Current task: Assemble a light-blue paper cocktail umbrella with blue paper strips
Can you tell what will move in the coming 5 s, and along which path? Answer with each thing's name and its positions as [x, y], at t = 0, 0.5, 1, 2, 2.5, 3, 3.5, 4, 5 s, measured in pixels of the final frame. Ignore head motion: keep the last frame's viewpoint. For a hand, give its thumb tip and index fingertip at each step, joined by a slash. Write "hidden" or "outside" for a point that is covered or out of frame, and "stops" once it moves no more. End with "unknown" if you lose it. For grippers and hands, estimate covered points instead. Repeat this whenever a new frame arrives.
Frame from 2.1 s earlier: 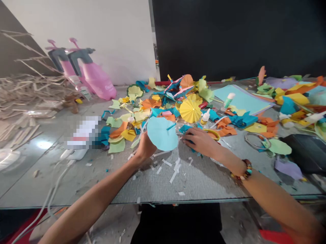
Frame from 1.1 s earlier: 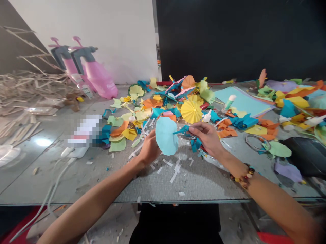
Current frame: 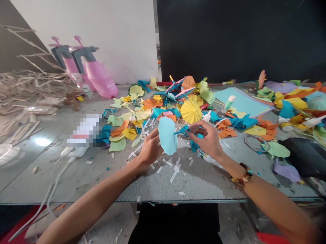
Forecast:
right hand: [188, 133]/[190, 129] [187, 135]/[188, 132] [187, 135]/[189, 130] [188, 134]/[184, 132] [189, 136]/[184, 134] [188, 137]/[184, 135] [188, 139]/[184, 136] [187, 139]/[184, 134] [188, 136]/[187, 132]

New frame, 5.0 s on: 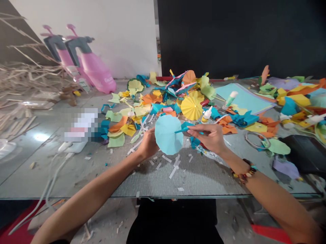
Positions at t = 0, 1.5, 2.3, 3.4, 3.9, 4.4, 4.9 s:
right hand: [189, 132]/[187, 128] [187, 138]/[187, 132] [187, 139]/[188, 133] [189, 138]/[184, 135] [187, 137]/[184, 132] [186, 134]/[182, 131] [185, 136]/[181, 133]

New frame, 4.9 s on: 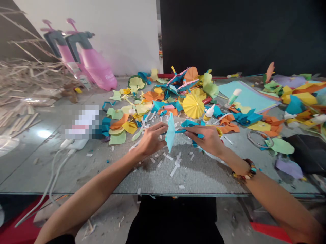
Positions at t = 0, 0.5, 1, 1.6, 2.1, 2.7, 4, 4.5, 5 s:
light-blue paper umbrella: [171, 132] [175, 134] [177, 135] [177, 134] [175, 134] [178, 129] [175, 133] [175, 136] [172, 133]
blue paper strip: [197, 137] [195, 139] [195, 139] [197, 138] [195, 139] [193, 138] [198, 139] [199, 144] [200, 140]
left hand: [169, 137]/[171, 134] [173, 137]/[176, 136] [174, 137]/[175, 134] [174, 137]/[175, 133] [172, 139]/[174, 132] [171, 133]/[175, 130] [171, 140]/[168, 143] [174, 146]/[175, 146] [168, 136]/[162, 142]
right hand: [187, 134]/[182, 131] [182, 137]/[178, 134] [183, 136]/[180, 131] [185, 134]/[182, 132] [183, 135]/[181, 133] [184, 132]/[184, 128] [185, 140]/[184, 136] [185, 143]/[185, 141] [185, 139]/[184, 138]

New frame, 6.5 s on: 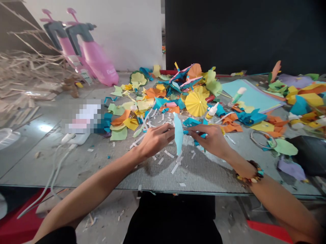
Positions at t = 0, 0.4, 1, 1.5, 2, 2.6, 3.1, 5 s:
light-blue paper umbrella: [178, 134] [177, 127] [174, 131] [175, 133] [176, 132] [176, 134] [177, 134] [176, 139]
left hand: [173, 133]/[173, 136] [171, 132]/[174, 134] [170, 130]/[166, 140] [168, 133]/[166, 141] [170, 133]/[169, 141] stops
right hand: [190, 132]/[186, 132] [187, 135]/[183, 134] [188, 131]/[186, 127] [186, 134]/[187, 132] [185, 134]/[189, 133] [188, 137]/[189, 135] [187, 136]/[190, 135] [188, 144]/[185, 140]

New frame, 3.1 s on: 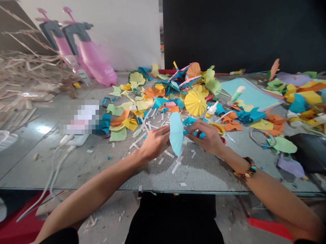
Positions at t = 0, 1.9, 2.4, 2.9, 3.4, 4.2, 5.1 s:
light-blue paper umbrella: [176, 134] [176, 139] [178, 134] [178, 134] [179, 125] [179, 123] [176, 123]
blue paper strip: [199, 135] [201, 141] [203, 144] [204, 137] [202, 136] [204, 131] [204, 131]
right hand: [187, 135]/[189, 134] [188, 144]/[185, 139] [186, 144]/[185, 138] [186, 135]/[187, 129] [181, 117]/[182, 115] [183, 108]/[184, 112] [176, 109]/[184, 118]

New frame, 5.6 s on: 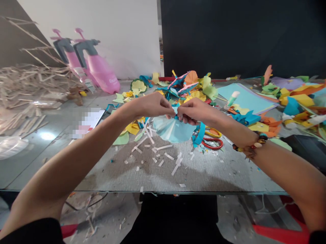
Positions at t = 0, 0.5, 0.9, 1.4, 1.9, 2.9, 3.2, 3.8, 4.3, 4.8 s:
left hand: [174, 114]/[170, 119] [174, 116]/[173, 120] [174, 116]/[172, 120] [177, 118]/[179, 116] [176, 117]/[177, 111] [174, 116]/[174, 115] stops
right hand: [173, 113]/[182, 119] [173, 113]/[182, 119] [173, 113]/[183, 119] [179, 115]/[183, 122] [180, 117]/[179, 117] stops

